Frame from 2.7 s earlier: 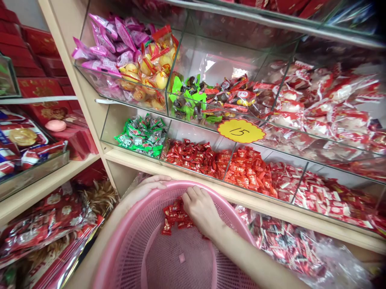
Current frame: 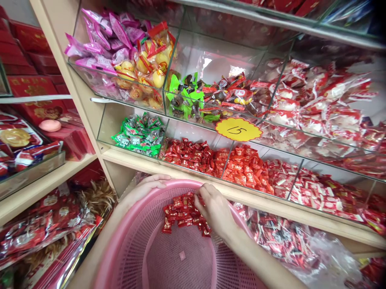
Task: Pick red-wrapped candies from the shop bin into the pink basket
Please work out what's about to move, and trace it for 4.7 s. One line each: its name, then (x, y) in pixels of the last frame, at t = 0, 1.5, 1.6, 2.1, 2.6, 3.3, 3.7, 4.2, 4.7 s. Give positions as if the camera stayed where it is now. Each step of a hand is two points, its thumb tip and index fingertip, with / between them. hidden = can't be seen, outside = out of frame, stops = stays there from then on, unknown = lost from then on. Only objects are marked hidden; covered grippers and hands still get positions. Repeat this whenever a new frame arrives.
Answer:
red-wrapped candy: hidden hidden hidden hidden (198, 152) (211, 205) (207, 201) (205, 201) hidden
right hand: (198, 196)/(197, 200) (196, 155)/(200, 150) (198, 156)/(200, 151) (198, 156)/(200, 152) (196, 153)/(199, 149) (211, 209)/(210, 205) (206, 203)/(209, 206) (204, 202)/(207, 207) (199, 206)/(203, 206)

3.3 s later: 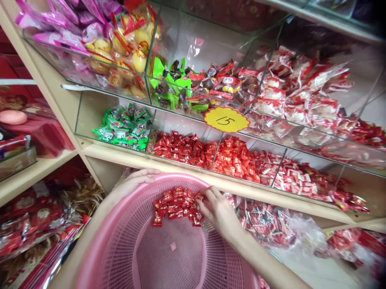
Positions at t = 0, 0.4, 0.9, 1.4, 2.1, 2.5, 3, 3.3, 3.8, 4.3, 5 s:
pink plastic basket: (172, 235) (172, 234) (172, 234) (172, 231) (171, 229) (171, 228) (170, 225) (169, 226) (169, 232) (172, 235) (170, 230)
red-wrapped candy: hidden hidden hidden hidden hidden hidden hidden (170, 142) (185, 137) (197, 190) (187, 192)
right hand: (201, 200)/(199, 197) (196, 195)/(199, 198) (194, 195)/(197, 199) (190, 199)/(194, 199) (198, 205)/(195, 194) (191, 190)/(191, 183) (166, 146)/(169, 144) (169, 145)/(170, 144) (183, 138)/(182, 141) (197, 188)/(197, 192) (191, 196)/(191, 200)

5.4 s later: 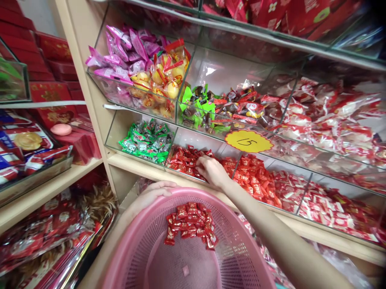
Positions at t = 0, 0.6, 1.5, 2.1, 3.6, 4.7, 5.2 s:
red-wrapped candy: hidden (196, 159) (191, 202) (189, 206) hidden hidden hidden
red-wrapped candy: hidden hidden hidden hidden (192, 151) (192, 204) hidden
right hand: (199, 168)/(198, 168) (197, 162)/(196, 163) (197, 205)/(196, 209) (194, 212)/(193, 213) (197, 155)/(196, 159) (197, 206)/(199, 209) (191, 162)/(190, 161)

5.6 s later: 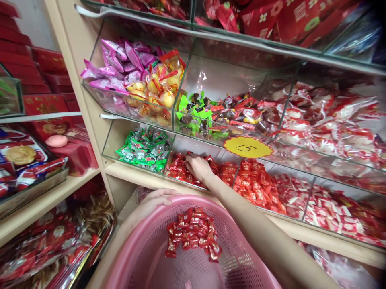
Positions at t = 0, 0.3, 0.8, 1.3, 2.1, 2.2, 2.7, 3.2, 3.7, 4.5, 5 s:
pink plastic basket: (189, 258) (190, 263) (192, 268) (191, 267) (191, 268) (191, 267) (192, 265) (189, 267) (190, 269) stops
red-wrapped candy: (187, 161) (204, 168) (221, 221) (217, 224) (213, 224) (213, 222) hidden hidden hidden hidden hidden
red-wrapped candy: hidden hidden hidden hidden hidden hidden hidden hidden (210, 175) (215, 211) (211, 214)
right hand: (188, 162)/(186, 163) (205, 171)/(203, 172) (228, 228)/(226, 232) (226, 233)/(222, 237) (217, 229)/(216, 229) (216, 229)/(218, 230) (214, 172)/(211, 172) (214, 171)/(210, 171) (214, 173)/(215, 180) (223, 211)/(221, 215) (217, 218)/(219, 223)

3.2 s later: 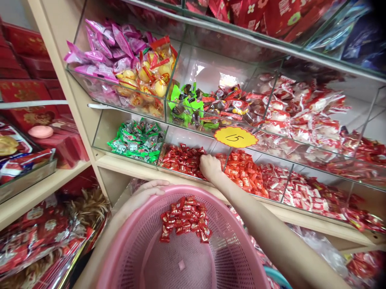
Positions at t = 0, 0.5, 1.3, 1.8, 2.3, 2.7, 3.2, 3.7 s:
red-wrapped candy: hidden (202, 165) (206, 197) (202, 200) (202, 201) hidden hidden hidden
right hand: (206, 162)/(202, 162) (205, 163)/(206, 169) (213, 196)/(212, 201) (208, 203)/(209, 209) (206, 200)/(207, 201) (207, 163)/(206, 166) (207, 162)/(206, 165) (202, 171)/(201, 178)

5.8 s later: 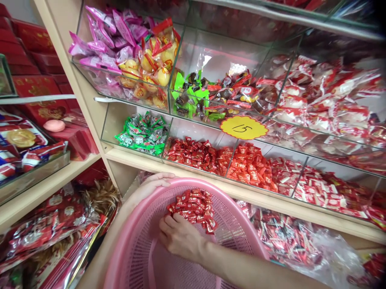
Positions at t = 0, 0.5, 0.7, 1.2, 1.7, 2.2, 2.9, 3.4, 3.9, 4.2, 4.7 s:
pink plastic basket: (185, 241) (188, 233) (188, 230) (189, 229) (189, 232) (189, 236) (186, 241) (187, 241) (186, 243) (186, 241) (188, 234)
red-wrapped candy: hidden hidden hidden hidden hidden (180, 145) (173, 204) (163, 222) (163, 228) (164, 227) hidden
right hand: (160, 240)/(163, 237) (180, 144)/(177, 143) (176, 145)/(172, 146) (174, 154)/(174, 149) (173, 152)/(174, 148) (180, 146)/(178, 147) (178, 199)/(176, 206) (163, 228)/(168, 229) (164, 238)/(168, 238) (164, 235)/(168, 236) (185, 151)/(183, 152)

